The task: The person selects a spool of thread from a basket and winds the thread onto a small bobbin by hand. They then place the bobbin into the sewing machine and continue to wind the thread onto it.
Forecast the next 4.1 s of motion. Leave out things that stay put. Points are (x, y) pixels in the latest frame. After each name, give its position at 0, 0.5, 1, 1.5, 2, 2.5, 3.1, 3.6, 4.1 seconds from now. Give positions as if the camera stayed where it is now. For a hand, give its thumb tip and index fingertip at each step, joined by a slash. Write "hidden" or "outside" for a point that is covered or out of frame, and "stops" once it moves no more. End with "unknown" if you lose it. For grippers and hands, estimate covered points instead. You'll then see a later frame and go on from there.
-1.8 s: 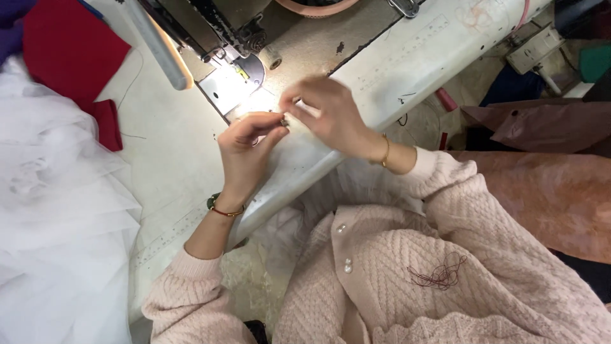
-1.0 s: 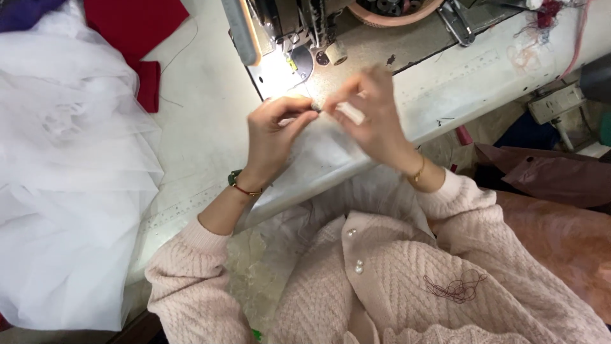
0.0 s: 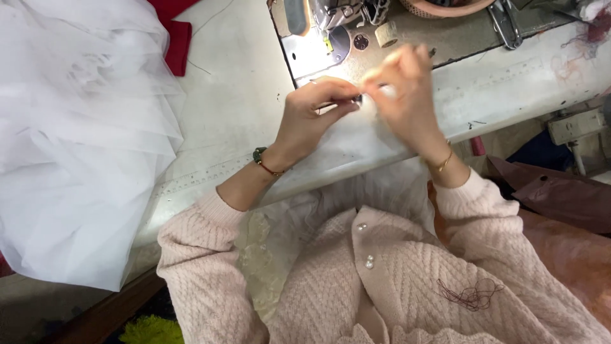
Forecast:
small metal bobbin with thread: (357, 98) (352, 101) (330, 174) (328, 168) (331, 143) (339, 165) (348, 167) (338, 149) (349, 162)
left hand: (357, 105)/(353, 95) (351, 110)/(350, 96) (330, 179)/(325, 165) (337, 177)/(334, 163) (338, 159)/(334, 145) (346, 179)/(335, 164) (350, 173)/(347, 159) (343, 163)/(331, 148) (350, 175)/(347, 165)
right hand: (359, 82)/(363, 82) (352, 70)/(346, 70) (350, 187)/(352, 188) (352, 141)/(360, 149) (346, 146)/(351, 143) (357, 103)/(357, 105) (355, 135)/(360, 145) (339, 119)/(340, 109) (356, 127)/(361, 136)

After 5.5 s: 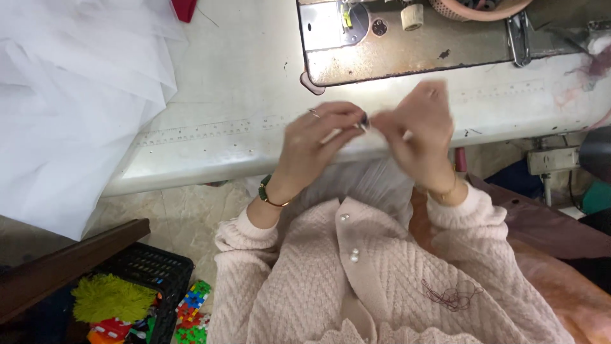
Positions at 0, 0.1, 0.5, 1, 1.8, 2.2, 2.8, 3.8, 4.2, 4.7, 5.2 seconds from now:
small metal bobbin with thread: (364, 122) (363, 123) (339, 93) (324, 123) (341, 101) (342, 147) (349, 113) (339, 134) (358, 157) (362, 119) (342, 102)
left hand: (361, 128)/(360, 116) (363, 132)/(362, 120) (343, 107)/(339, 94) (328, 130)/(318, 116) (346, 112)/(342, 102) (341, 162)/(331, 146) (348, 121)/(346, 112) (335, 140)/(334, 123) (359, 171)/(355, 149) (360, 127)/(356, 114) (346, 115)/(342, 104)
right hand: (365, 105)/(366, 106) (365, 101)/(366, 102) (348, 105)/(350, 107) (349, 136)/(347, 133) (352, 110)/(357, 112) (355, 73)/(352, 75) (354, 122)/(354, 125) (364, 114)/(361, 118) (368, 186)/(363, 187) (360, 89)/(362, 97) (350, 114)/(350, 115)

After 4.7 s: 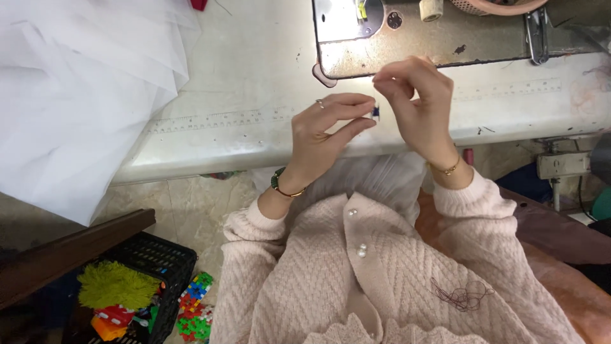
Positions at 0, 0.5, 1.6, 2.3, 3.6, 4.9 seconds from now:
small metal bobbin with thread: (376, 112) (356, 95) (366, 120) (365, 98) (351, 89) (368, 124)
left hand: (373, 120)/(370, 107) (359, 108)/(356, 97) (365, 130)/(362, 116) (370, 110)/(366, 97) (356, 101)/(352, 85) (367, 127)/(366, 113)
right hand: (374, 82)/(376, 90) (363, 107)/(363, 109) (374, 64)/(372, 68) (376, 133)/(375, 131) (363, 100)/(364, 102) (379, 98)/(378, 96)

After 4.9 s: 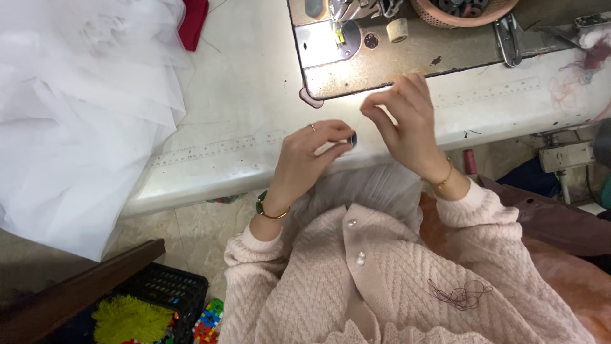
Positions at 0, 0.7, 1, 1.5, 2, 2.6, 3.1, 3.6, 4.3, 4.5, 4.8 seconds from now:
small metal bobbin with thread: (352, 139) (345, 176) (329, 119) (350, 130) (335, 114) (319, 134) (323, 121) (354, 135) (315, 131) (343, 129) (323, 120)
left hand: (351, 141)/(349, 128) (344, 185)/(337, 169) (335, 132)/(329, 122) (348, 137)/(345, 125) (341, 125)/(337, 112) (322, 142)/(313, 127) (331, 135)/(324, 123) (348, 138)/(346, 128) (324, 138)/(313, 129) (341, 137)/(340, 129) (329, 131)/(321, 119)
right hand: (360, 113)/(359, 111) (350, 81)/(346, 83) (351, 170)/(356, 176) (358, 121)/(359, 125) (352, 123)/(348, 120) (338, 132)/(338, 131) (348, 134)/(347, 133) (352, 115)/(352, 116) (338, 149)/(337, 150) (367, 161)/(363, 161) (348, 149)/(354, 157)

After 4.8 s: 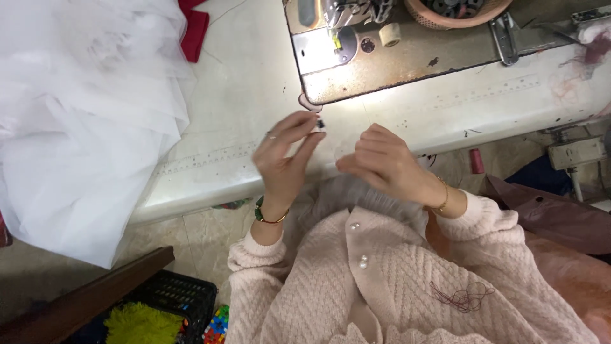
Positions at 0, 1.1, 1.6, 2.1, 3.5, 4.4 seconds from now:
small metal bobbin with thread: (320, 124) (345, 132) (303, 133) (329, 138) (340, 156) (343, 134)
left hand: (326, 135)/(318, 123) (348, 140)/(345, 126) (311, 142)/(298, 128) (331, 147)/(323, 127) (345, 161)/(339, 154) (342, 139)/(337, 127)
right hand: (347, 152)/(353, 159) (345, 87)/(345, 87) (339, 157)/(338, 150) (347, 119)/(342, 119) (353, 127)/(352, 125) (338, 118)/(338, 116)

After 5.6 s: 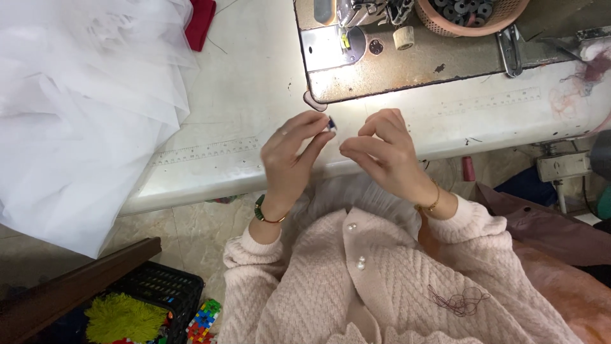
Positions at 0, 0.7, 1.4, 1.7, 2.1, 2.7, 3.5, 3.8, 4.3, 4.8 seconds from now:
small metal bobbin with thread: (331, 124) (334, 102) (300, 117) (348, 145) (327, 110) (336, 140) (333, 121) (336, 119) (348, 127) (327, 155)
left hand: (336, 135)/(330, 125) (337, 111)/(332, 99) (309, 126)/(299, 114) (348, 150)/(345, 137) (333, 122)/(327, 110) (330, 150)/(325, 135) (340, 132)/(330, 120) (343, 127)/(335, 116) (345, 135)/(342, 125) (327, 163)/(322, 145)
right hand: (346, 140)/(345, 137) (343, 116)/(341, 117) (344, 145)/(345, 148) (351, 117)/(352, 116) (342, 127)/(341, 128) (342, 83)/(342, 84) (348, 146)/(350, 150) (345, 121)/(346, 122) (346, 104)/(350, 109) (343, 139)/(342, 141)

